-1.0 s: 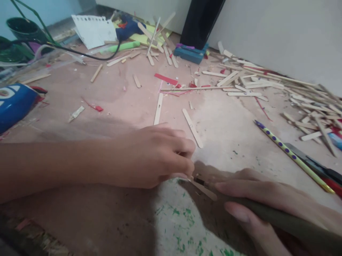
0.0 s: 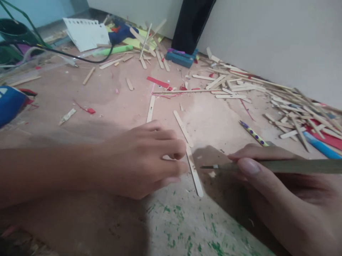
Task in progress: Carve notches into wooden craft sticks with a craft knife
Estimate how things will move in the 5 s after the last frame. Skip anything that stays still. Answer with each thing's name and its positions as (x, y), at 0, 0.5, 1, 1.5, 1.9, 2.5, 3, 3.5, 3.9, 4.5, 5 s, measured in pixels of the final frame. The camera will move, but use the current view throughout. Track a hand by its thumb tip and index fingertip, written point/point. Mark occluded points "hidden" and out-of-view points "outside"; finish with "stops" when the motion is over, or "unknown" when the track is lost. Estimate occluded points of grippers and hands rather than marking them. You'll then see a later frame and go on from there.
craft knife with long olive wooden handle: (278, 166) (281, 156) (274, 170) (270, 170) (268, 181) (273, 174) (274, 175) (273, 172) (270, 172) (260, 160) (249, 154)
left hand: (177, 171)/(184, 171) (177, 196)/(190, 181) (175, 205)/(192, 184) (175, 198)/(194, 183) (177, 206)/(194, 185) (175, 201)/(194, 184) (177, 198)/(192, 182) (177, 199)/(192, 181) (178, 197)/(193, 181) (183, 198)/(194, 184) (179, 193)/(194, 183)
right hand: (232, 157)/(233, 158) (245, 151)/(234, 148) (225, 164)/(217, 163) (221, 164)/(213, 160) (214, 167)/(211, 172) (223, 163)/(217, 166) (223, 165)/(217, 169) (219, 162)/(212, 169) (223, 163)/(216, 169) (213, 156)/(213, 172) (219, 155)/(215, 166)

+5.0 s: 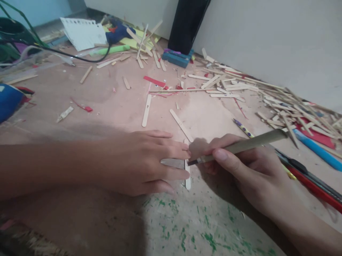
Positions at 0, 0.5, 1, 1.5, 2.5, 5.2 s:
craft knife with long olive wooden handle: (238, 148) (241, 148) (251, 157) (246, 155) (247, 155) hidden
notched wooden craft stick: (187, 165) (187, 165) (187, 166) (187, 165) (186, 165) (188, 155)
left hand: (174, 187)/(189, 178) (173, 189)/(187, 178) (173, 190)/(186, 177) (173, 189)/(188, 178) (173, 188)/(187, 177) (173, 179)/(188, 171)
right hand: (211, 149)/(207, 161) (217, 148)/(212, 157) (207, 157)/(208, 166) (206, 150)/(210, 164) (207, 150)/(206, 160) unknown

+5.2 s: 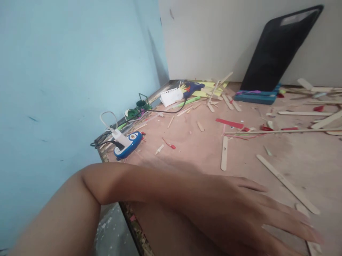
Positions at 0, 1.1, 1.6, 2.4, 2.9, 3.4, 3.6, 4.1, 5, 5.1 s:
notched wooden craft stick: (310, 242) (309, 239) (316, 244) outside outside outside outside outside outside outside

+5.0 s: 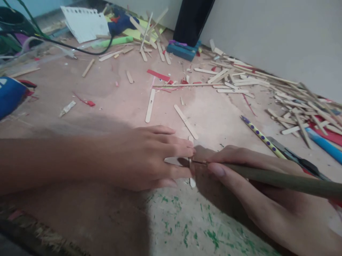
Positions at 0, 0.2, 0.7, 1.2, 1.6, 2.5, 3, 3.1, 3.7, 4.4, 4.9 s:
craft knife with long olive wooden handle: (270, 178) (262, 177) (250, 192) (229, 207) (232, 202) (236, 163) (232, 162) (229, 161) (245, 163) (298, 164) (313, 155)
notched wooden craft stick: (191, 163) (191, 163) (191, 162) (191, 162) (191, 161) (190, 163) (187, 163) (188, 163) (182, 165) (176, 167) (189, 154)
right hand: (210, 164)/(205, 168) (210, 167)/(205, 168) (195, 176)/(198, 180) (198, 187)/(184, 173) (204, 196)/(193, 172) (213, 152)/(211, 158) (206, 152)/(202, 153) (201, 155)/(197, 157) (213, 160)/(210, 162) (220, 149)/(222, 157) (233, 138)/(233, 150)

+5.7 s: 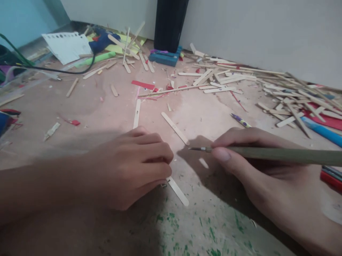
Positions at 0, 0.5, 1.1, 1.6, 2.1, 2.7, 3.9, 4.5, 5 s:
craft knife with long olive wooden handle: (270, 154) (263, 164) (255, 153) (252, 164) (263, 154) (252, 152) (228, 174) (229, 166) (215, 169)
notched wooden craft stick: (173, 183) (176, 173) (172, 163) (171, 172) (179, 165) (179, 170) stops
left hand: (166, 171)/(167, 176) (164, 163)/(163, 170) (165, 170)/(171, 176) (171, 180)/(181, 159) (166, 166)/(158, 174) (166, 161)/(167, 164) (165, 159)/(164, 167) (162, 159)/(166, 166) (161, 157)/(159, 168)
right hand: (209, 145)/(213, 146) (217, 153)/(214, 156) (211, 146)/(213, 151) (206, 158)/(201, 160) (220, 144)/(218, 151) (206, 147)/(206, 155) (188, 171)/(190, 170) (195, 167)/(199, 162) (184, 167)/(188, 168)

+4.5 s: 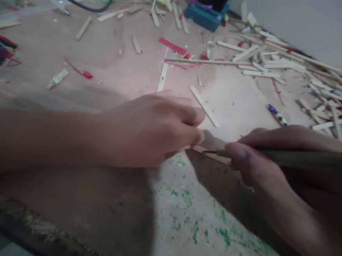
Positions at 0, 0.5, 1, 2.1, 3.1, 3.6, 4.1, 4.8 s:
craft knife with long olive wooden handle: (283, 158) (275, 157) hidden (273, 160) hidden (338, 139) (309, 133) (298, 120)
notched wooden craft stick: (205, 152) (204, 152) (204, 152) (201, 151) (210, 149) (205, 144) stops
left hand: (189, 138)/(186, 146) (187, 135)/(178, 147) (183, 136)/(177, 147) (174, 135)/(173, 148) (191, 136)/(189, 151) (194, 138)/(187, 149) (191, 136)/(184, 148) (191, 139)/(187, 149)
right hand: (227, 153)/(235, 148) (222, 149)/(225, 152) unknown

